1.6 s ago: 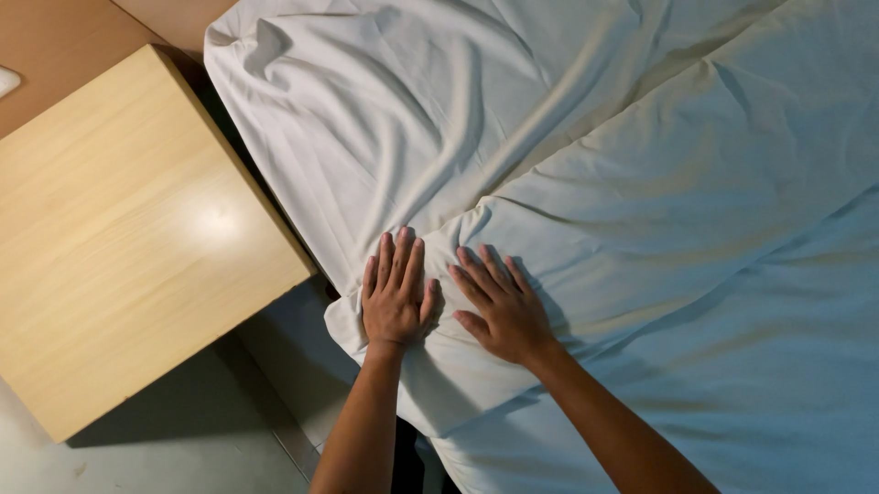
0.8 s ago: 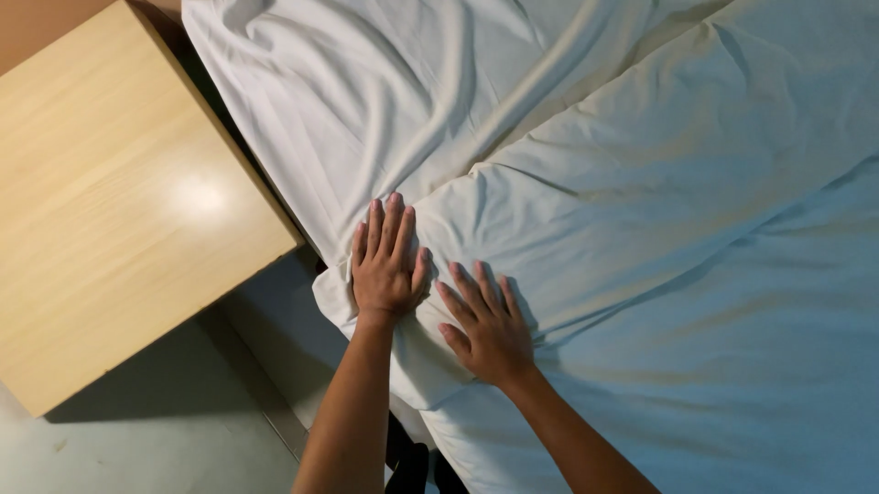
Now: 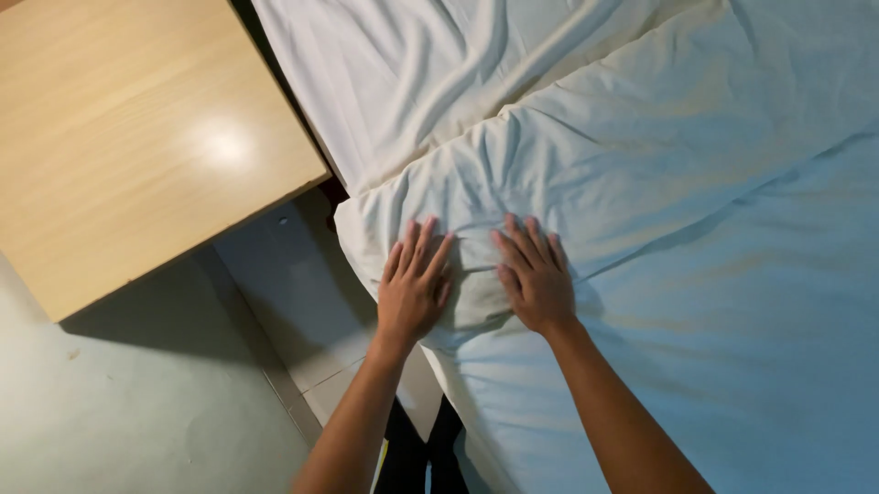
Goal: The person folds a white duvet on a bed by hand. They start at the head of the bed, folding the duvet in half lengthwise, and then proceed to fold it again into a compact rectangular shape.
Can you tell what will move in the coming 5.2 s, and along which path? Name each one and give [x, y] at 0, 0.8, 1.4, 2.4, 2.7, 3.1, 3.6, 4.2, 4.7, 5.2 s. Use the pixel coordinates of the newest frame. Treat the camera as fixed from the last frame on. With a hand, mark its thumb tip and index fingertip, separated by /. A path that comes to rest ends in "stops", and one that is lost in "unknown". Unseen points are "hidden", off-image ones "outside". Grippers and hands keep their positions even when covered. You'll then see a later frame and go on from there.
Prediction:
white duvet: [652, 226] [651, 241] [641, 234] [585, 243] [572, 248] [566, 278] [553, 344] [568, 352] [552, 362] [558, 321]
left hand: [449, 267]/[447, 232] [441, 324]/[457, 297] [414, 320]/[419, 279] [401, 328]/[386, 279] [397, 326]/[383, 280] [385, 337]/[385, 306] [380, 352]/[359, 327] [390, 352]/[367, 325] [360, 365]/[333, 342] [375, 345]/[368, 326]
right hand: [500, 266]/[497, 233] [501, 295]/[463, 259] [465, 307]/[433, 270] [444, 313]/[418, 268] [435, 320]/[410, 273] [441, 347]/[404, 299] [438, 365]/[396, 326] [448, 363]/[407, 330] [425, 360]/[368, 349] [382, 351]/[361, 328]

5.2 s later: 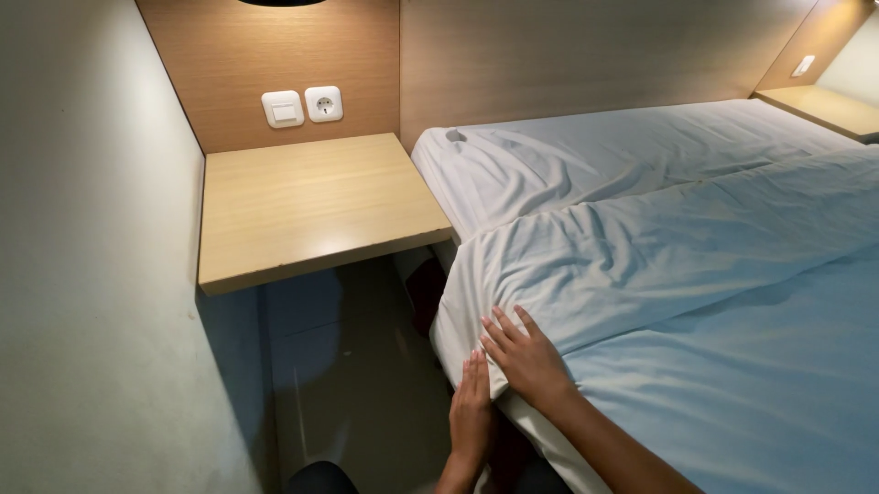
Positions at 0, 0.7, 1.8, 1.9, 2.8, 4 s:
white duvet: [666, 305] [668, 309] [653, 296] [654, 293] [669, 277] [668, 271]
left hand: [478, 389]/[480, 352] [453, 393]/[445, 356] [491, 310]/[473, 274] [490, 302]/[484, 263] [473, 244]/[467, 227] [491, 263]/[492, 238]
right hand: [499, 359]/[484, 332] [479, 372]/[469, 342] [492, 306]/[489, 266] [495, 303]/[493, 267] [483, 317]/[491, 256] [478, 307]/[497, 259]

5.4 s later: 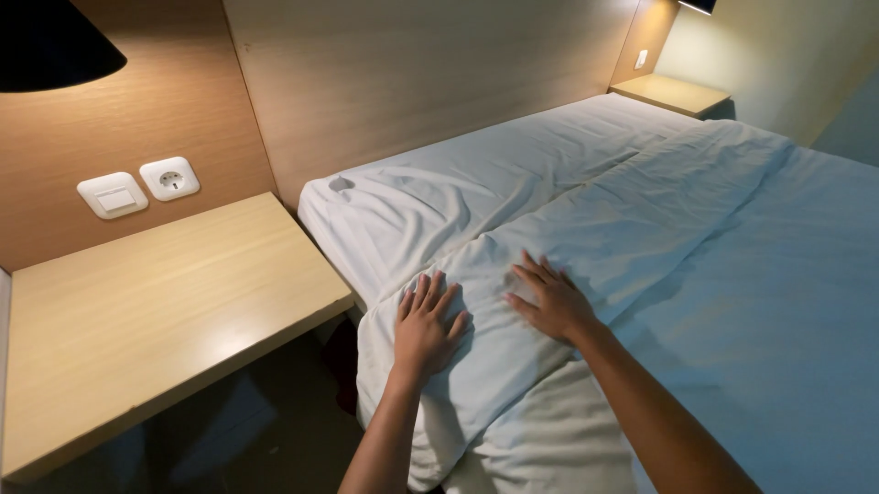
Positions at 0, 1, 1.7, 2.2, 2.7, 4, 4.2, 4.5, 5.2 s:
white duvet: [632, 281] [648, 281] [649, 273] [643, 282] [651, 280] [649, 278] [645, 280] [645, 277] [656, 280]
left hand: [464, 313]/[454, 283] [460, 277]/[441, 259] [445, 273]/[438, 264] [463, 292]/[459, 265] [464, 292]/[450, 264] [509, 329]/[506, 292] [532, 353]/[514, 303] [547, 358]/[523, 299] [536, 364]/[530, 326]
right hand: [508, 300]/[516, 264] [459, 338]/[463, 291] [509, 301]/[516, 266] [498, 325]/[499, 289] [496, 341]/[497, 299] [511, 330]/[503, 295] [545, 338]/[529, 294] [566, 347]/[557, 283] [559, 335]/[530, 298]

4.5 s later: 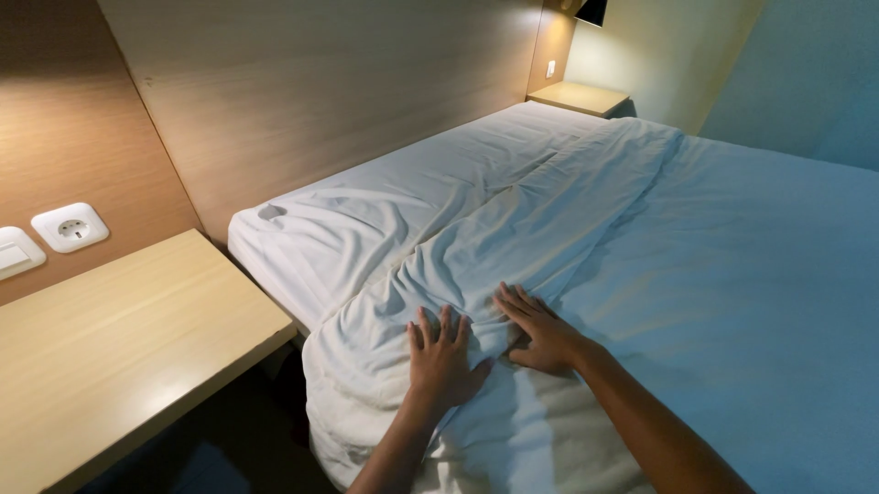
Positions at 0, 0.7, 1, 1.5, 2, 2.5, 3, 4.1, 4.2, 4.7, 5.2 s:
white duvet: [577, 277] [587, 279] [592, 275] [588, 269] [583, 269] [583, 271] [580, 284] [558, 274] [559, 273] [564, 245] [581, 232]
left hand: [494, 371]/[465, 314] [483, 380]/[474, 341] [478, 380]/[461, 333] [448, 375]/[452, 338] [456, 399]/[445, 363] [445, 396]/[421, 345] [446, 433]/[432, 372] [357, 332]/[357, 329] [358, 326]/[351, 317] [427, 296]/[426, 275] [425, 290]/[425, 266]
right hand: [513, 357]/[497, 293] [505, 346]/[472, 312] [485, 350]/[463, 314] [487, 351]/[459, 310] [486, 364]/[448, 327] [468, 350]/[438, 313] [480, 392]/[444, 352] [399, 371]/[398, 320] [398, 371]/[396, 322] [414, 353]/[411, 329] [471, 289]/[478, 265]

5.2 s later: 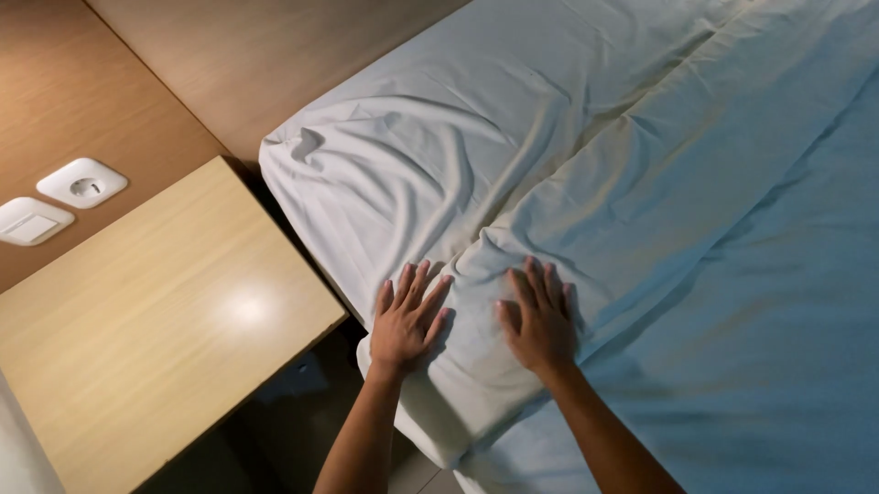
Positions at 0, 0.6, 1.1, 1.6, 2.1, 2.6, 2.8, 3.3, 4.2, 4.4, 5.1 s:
white duvet: [666, 261] [670, 220] [683, 210] [686, 213] [723, 181] [736, 187] [735, 189] [741, 208] [735, 214] [724, 226] [707, 235]
left hand: [444, 313]/[445, 277] [447, 284]/[447, 255] [449, 269]/[450, 243] [452, 269]/[450, 240] [461, 224]/[459, 203] [548, 148]/[565, 128] [551, 145]/[591, 126] [550, 151]/[593, 149] [531, 192]/[571, 186] [517, 198]/[552, 196] [512, 201]/[545, 186]
right hand: [501, 305]/[514, 268] [509, 279]/[522, 244] [510, 268]/[523, 234] [508, 264]/[522, 232] [552, 243]/[562, 216] [692, 248]/[708, 196] [682, 243]/[688, 187] [665, 254]/[660, 205] [613, 291]/[592, 242] [607, 319]/[582, 268] [600, 336]/[584, 278]

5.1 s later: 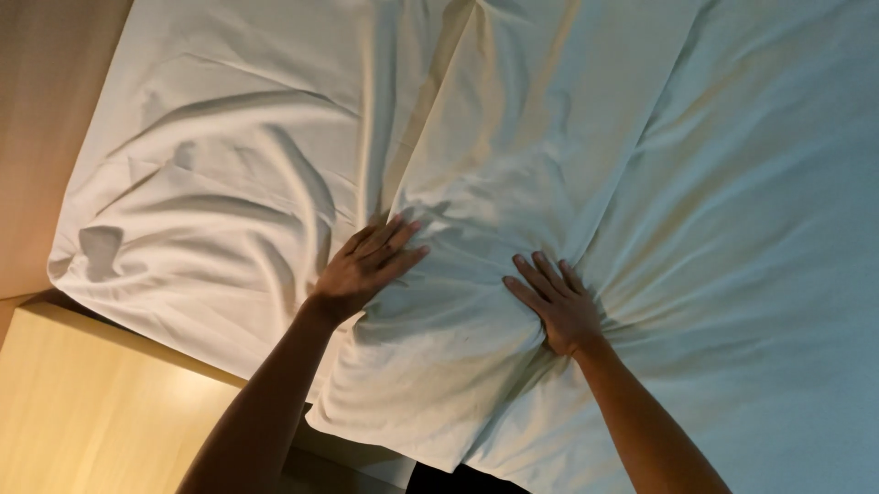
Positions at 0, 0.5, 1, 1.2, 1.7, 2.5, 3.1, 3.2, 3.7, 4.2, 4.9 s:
white duvet: [618, 213] [628, 226] [632, 252] [622, 255] [616, 263] [556, 317] [545, 326] [539, 326] [523, 367] [482, 368] [454, 350]
left hand: [397, 266]/[425, 244] [375, 288]/[416, 277] [373, 316]/[416, 288] [373, 313]/[405, 290] [371, 321]/[409, 304] [486, 477]/[427, 457] [457, 475]/[409, 464] [448, 475]/[401, 469] [457, 488]/[403, 476] [321, 432]/[289, 425] [299, 401]/[293, 405]
right hand: [539, 326]/[506, 277] [522, 326]/[513, 288] [503, 380]/[464, 342] [522, 393]/[473, 359] [484, 416]/[437, 383] [466, 429]/[421, 415] [477, 412]/[427, 415] [480, 414]/[426, 413] [469, 492]/[415, 468] [359, 412]/[328, 401] [323, 374]/[301, 358]

